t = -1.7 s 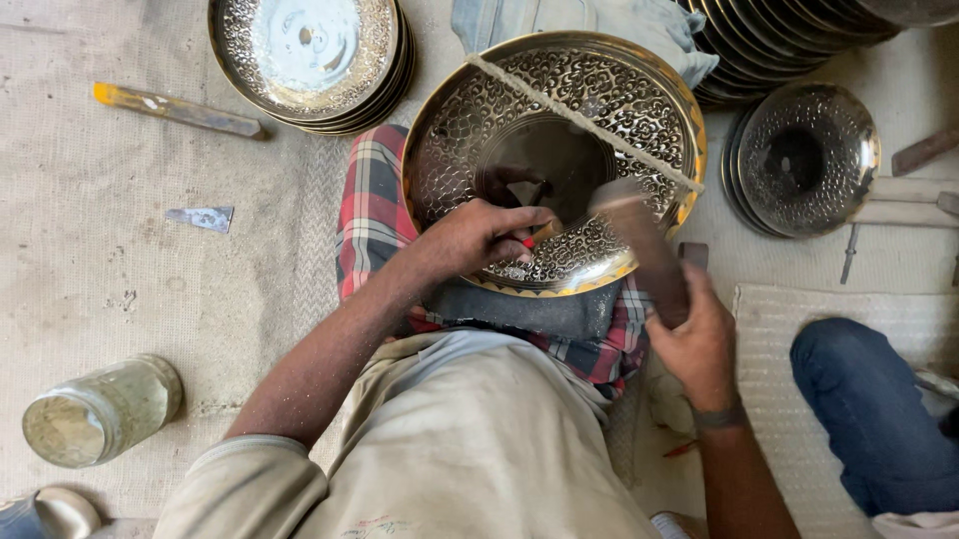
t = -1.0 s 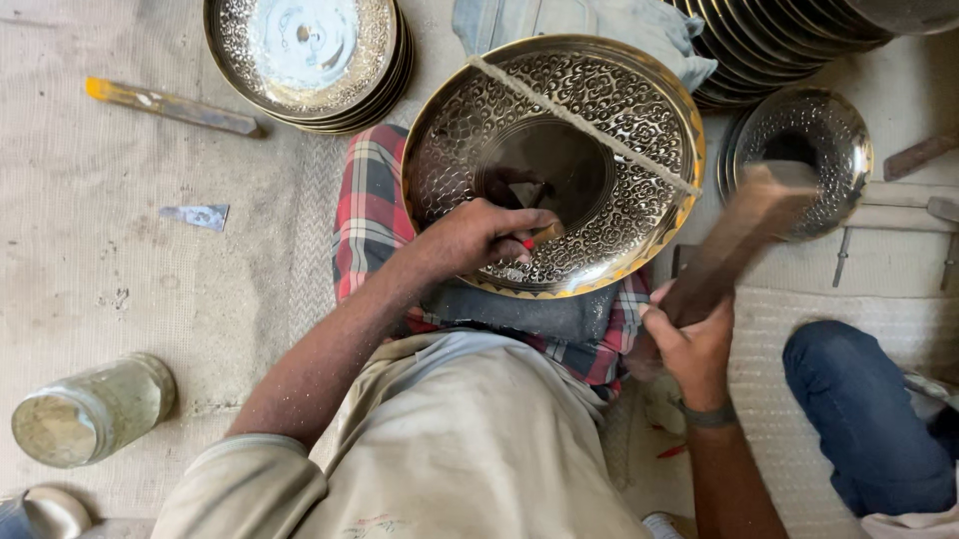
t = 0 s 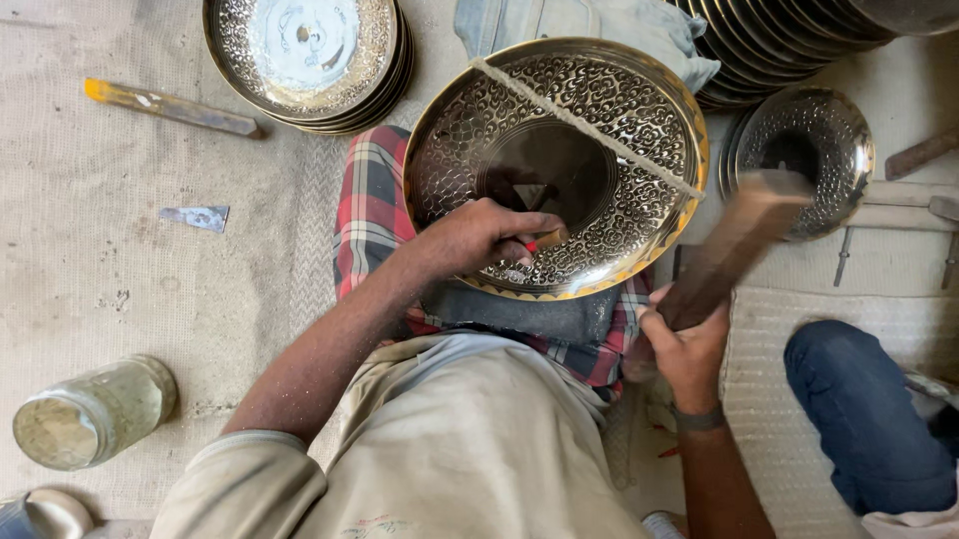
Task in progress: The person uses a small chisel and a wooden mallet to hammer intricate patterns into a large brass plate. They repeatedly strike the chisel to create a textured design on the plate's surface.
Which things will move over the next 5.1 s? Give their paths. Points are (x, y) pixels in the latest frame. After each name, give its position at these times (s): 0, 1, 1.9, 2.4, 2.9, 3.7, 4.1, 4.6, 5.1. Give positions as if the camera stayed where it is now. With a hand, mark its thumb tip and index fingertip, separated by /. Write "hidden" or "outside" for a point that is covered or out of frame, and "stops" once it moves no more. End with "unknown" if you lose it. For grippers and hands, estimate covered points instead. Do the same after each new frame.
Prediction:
wooden mallet stick: (719, 262) (632, 275) (696, 210) (680, 177) (621, 197) (605, 210) (586, 228) (625, 219) (620, 251)
left hand: (529, 261)/(560, 220) (526, 259)/(562, 228) (528, 253)/(536, 209) (529, 255)/(534, 209) (531, 254)/(539, 210) (533, 253)/(542, 208) (534, 260)/(545, 224) (532, 259)/(550, 218) (532, 258)/(552, 215)
right hand: (648, 306)/(682, 280) (639, 328)/(666, 278) (599, 279)/(639, 245) (641, 271)/(665, 216) (646, 281)/(663, 216) (647, 297)/(663, 226) (648, 301)/(654, 236) (642, 302)/(662, 239) (643, 330)/(662, 267)

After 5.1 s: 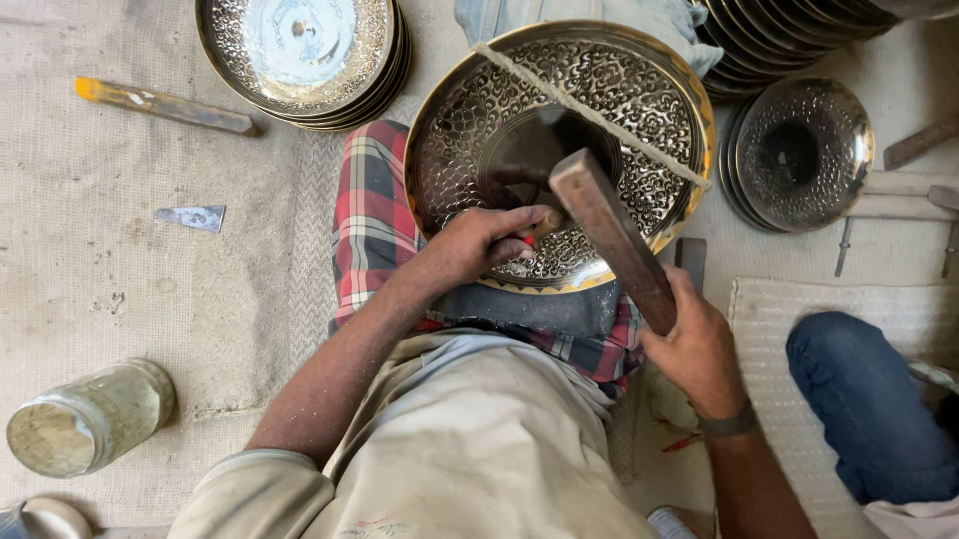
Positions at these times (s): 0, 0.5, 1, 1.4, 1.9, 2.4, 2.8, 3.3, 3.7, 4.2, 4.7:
wooden mallet stick: (619, 244) (761, 144) (645, 239) (602, 211) (634, 215) (582, 216) (663, 200) (585, 216) (581, 220) (652, 192) (636, 182)
small chisel with red band: (535, 235) (488, 213) (517, 208) (517, 217) (519, 214) (514, 217) (518, 214) (516, 217) (515, 221) (514, 212) (511, 214)
large engraved brass plate: (556, 157) (544, 159) (517, 166) stops
left hand: (531, 252)/(551, 209) (497, 228)/(495, 189) (517, 228)/(528, 190) (519, 238)/(525, 191) (516, 236)/(525, 195) (519, 237)/(522, 205) (517, 236)/(531, 188) (518, 236)/(522, 205) (517, 237)/(533, 198) (510, 235)/(519, 188) (508, 239)/(516, 190)
right hand: (644, 322)/(662, 259) (654, 229)/(734, 187) (635, 310)/(677, 268) (631, 300)/(658, 237) (643, 295)/(686, 232) (632, 301)/(652, 238) (630, 285)/(669, 228) (634, 285)/(646, 233) (633, 299)/(648, 243) (625, 287)/(664, 223) (622, 272)/(657, 209)

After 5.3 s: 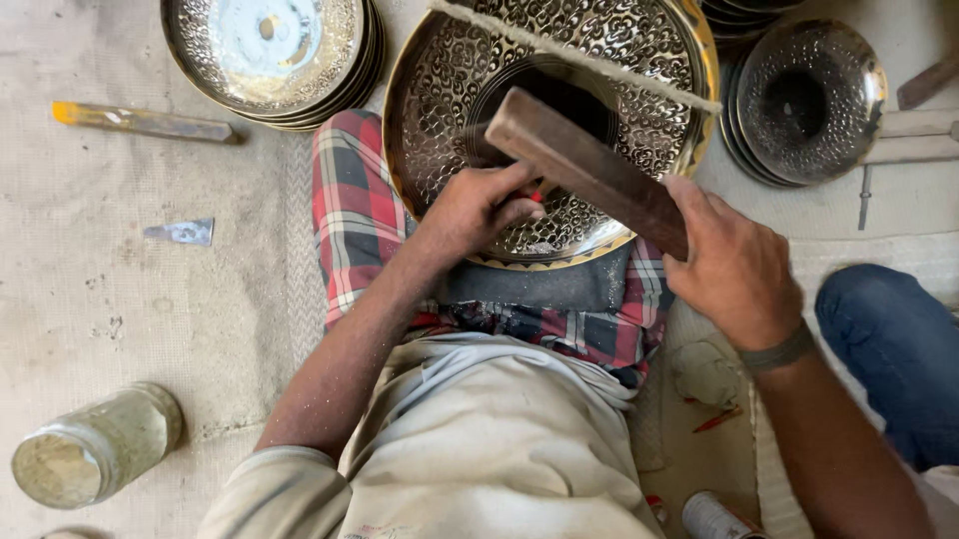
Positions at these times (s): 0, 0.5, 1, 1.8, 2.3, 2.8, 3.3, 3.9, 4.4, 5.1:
wooden mallet stick: (596, 174) (590, 171) (587, 172) (685, 152) (643, 188) (616, 197) (682, 157) (676, 179) (655, 199) (635, 200)
left hand: (541, 216)/(537, 182) (544, 218)/(550, 172) (546, 218)/(550, 175) (538, 218)/(551, 167) (539, 218)/(557, 166) (541, 220)/(558, 180) (537, 219)/(561, 170) stops
right hand: (668, 251)/(671, 172) (664, 252)/(669, 177) (658, 258)/(668, 181) (677, 260)/(705, 191) (677, 280)/(705, 204) (667, 277)/(684, 204) (658, 261)/(689, 201) (663, 269)/(703, 210) (656, 274)/(688, 219) (666, 281)/(691, 216)

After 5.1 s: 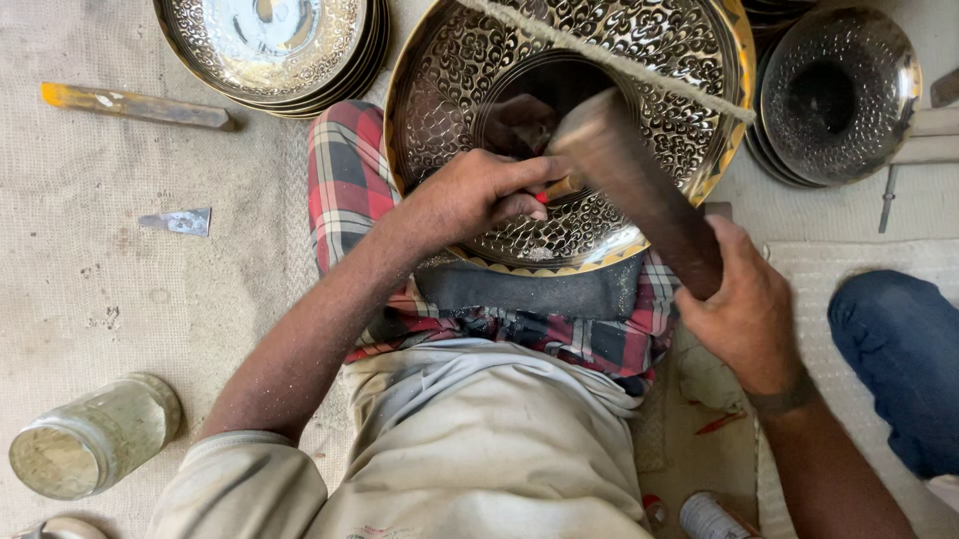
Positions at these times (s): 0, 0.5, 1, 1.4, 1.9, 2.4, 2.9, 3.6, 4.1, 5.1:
wooden mallet stick: (647, 195) (649, 194) (711, 184) (801, 160) (747, 162) (650, 189) (675, 200) (625, 221) (726, 228) (651, 239)
left hand: (541, 212)/(570, 163) (531, 209)/(571, 163) (537, 209)/(568, 168) (534, 213)/(564, 165) (535, 215)/(566, 164) (534, 216)/(564, 171) (533, 220)/(567, 172) (531, 219)/(569, 186) stops
right hand: (675, 281)/(705, 214) (661, 282)/(692, 218) (671, 266)/(713, 208) (669, 265)/(725, 208) (660, 259)/(704, 207) (658, 280)/(686, 224) (650, 286)/(684, 233) (644, 300)/(672, 246) (667, 294)/(708, 252) (682, 297)/(699, 251)

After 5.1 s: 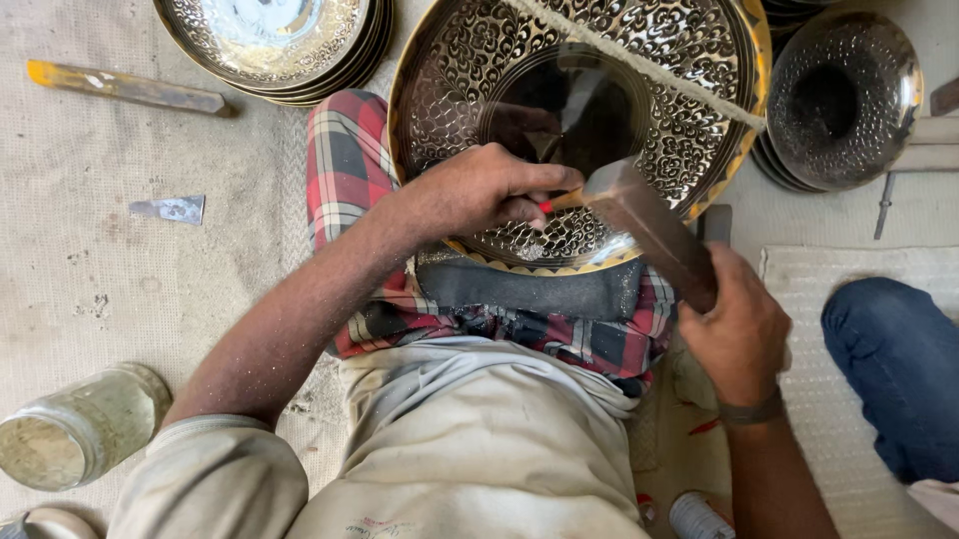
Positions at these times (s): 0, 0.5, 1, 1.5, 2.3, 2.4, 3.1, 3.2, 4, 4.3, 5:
wooden mallet stick: (659, 240) (723, 240) (693, 233) (688, 236) (830, 290) (812, 190) (574, 191) (577, 184) (565, 172) (540, 148) (550, 146)
small chisel with red band: (553, 204) (552, 205) (551, 208) (552, 206) (506, 191) (494, 205) (508, 210) (522, 210) (507, 200) stops
large engraved brass plate: (572, 111) (572, 111) (572, 111) (572, 111) (572, 111) (568, 114) (546, 123) stops
left hand: (544, 222)/(582, 180) (539, 224)/(584, 180) (541, 226)/(580, 181) (542, 226)/(581, 178) (522, 208)/(502, 156) (511, 217)/(486, 176) (527, 213)/(519, 191) (527, 216)/(521, 189) (514, 211)/(506, 173) stops
right hand: (688, 299)/(709, 254) (681, 289)/(722, 246) (684, 294)/(725, 248) (683, 288)/(727, 236) (683, 266)/(759, 233) (626, 253)/(673, 213) (663, 265)/(644, 178) (660, 266)/(646, 177) (654, 235)/(627, 158) (629, 236)/(603, 144) (624, 229)/(604, 138)

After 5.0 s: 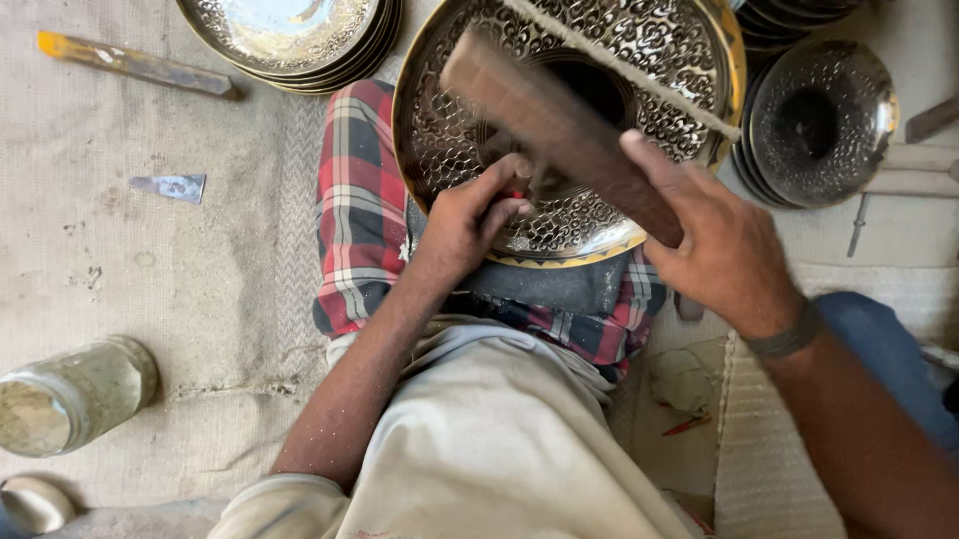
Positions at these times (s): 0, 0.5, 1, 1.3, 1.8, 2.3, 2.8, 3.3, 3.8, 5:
wooden mallet stick: (572, 142) (591, 124) (631, 108) (619, 118) (689, 120) (604, 200) (624, 176) (641, 164) (609, 175) (582, 145)
small chisel with red band: (518, 187) (524, 187) (528, 190) (532, 192) (533, 193) (531, 205) (518, 203) (519, 207) (521, 204) (507, 207)
left hand: (527, 206)/(522, 164) (526, 209)/(529, 168) (532, 211)/(534, 167) (533, 215)/(535, 169) (531, 214)/(537, 170) (529, 222)/(537, 180) (524, 226)/(520, 185) (517, 226)/(523, 191) (518, 223)/(521, 177) (511, 227)/(504, 189)
right hand: (637, 234)/(631, 139) (636, 238)/(649, 126) (644, 228)/(672, 120) (644, 227)/(665, 128) (646, 238)/(681, 133) (670, 299)/(671, 213) (644, 275)/(671, 206) (674, 271)/(683, 195) (660, 271)/(672, 194) (649, 254)/(647, 166)

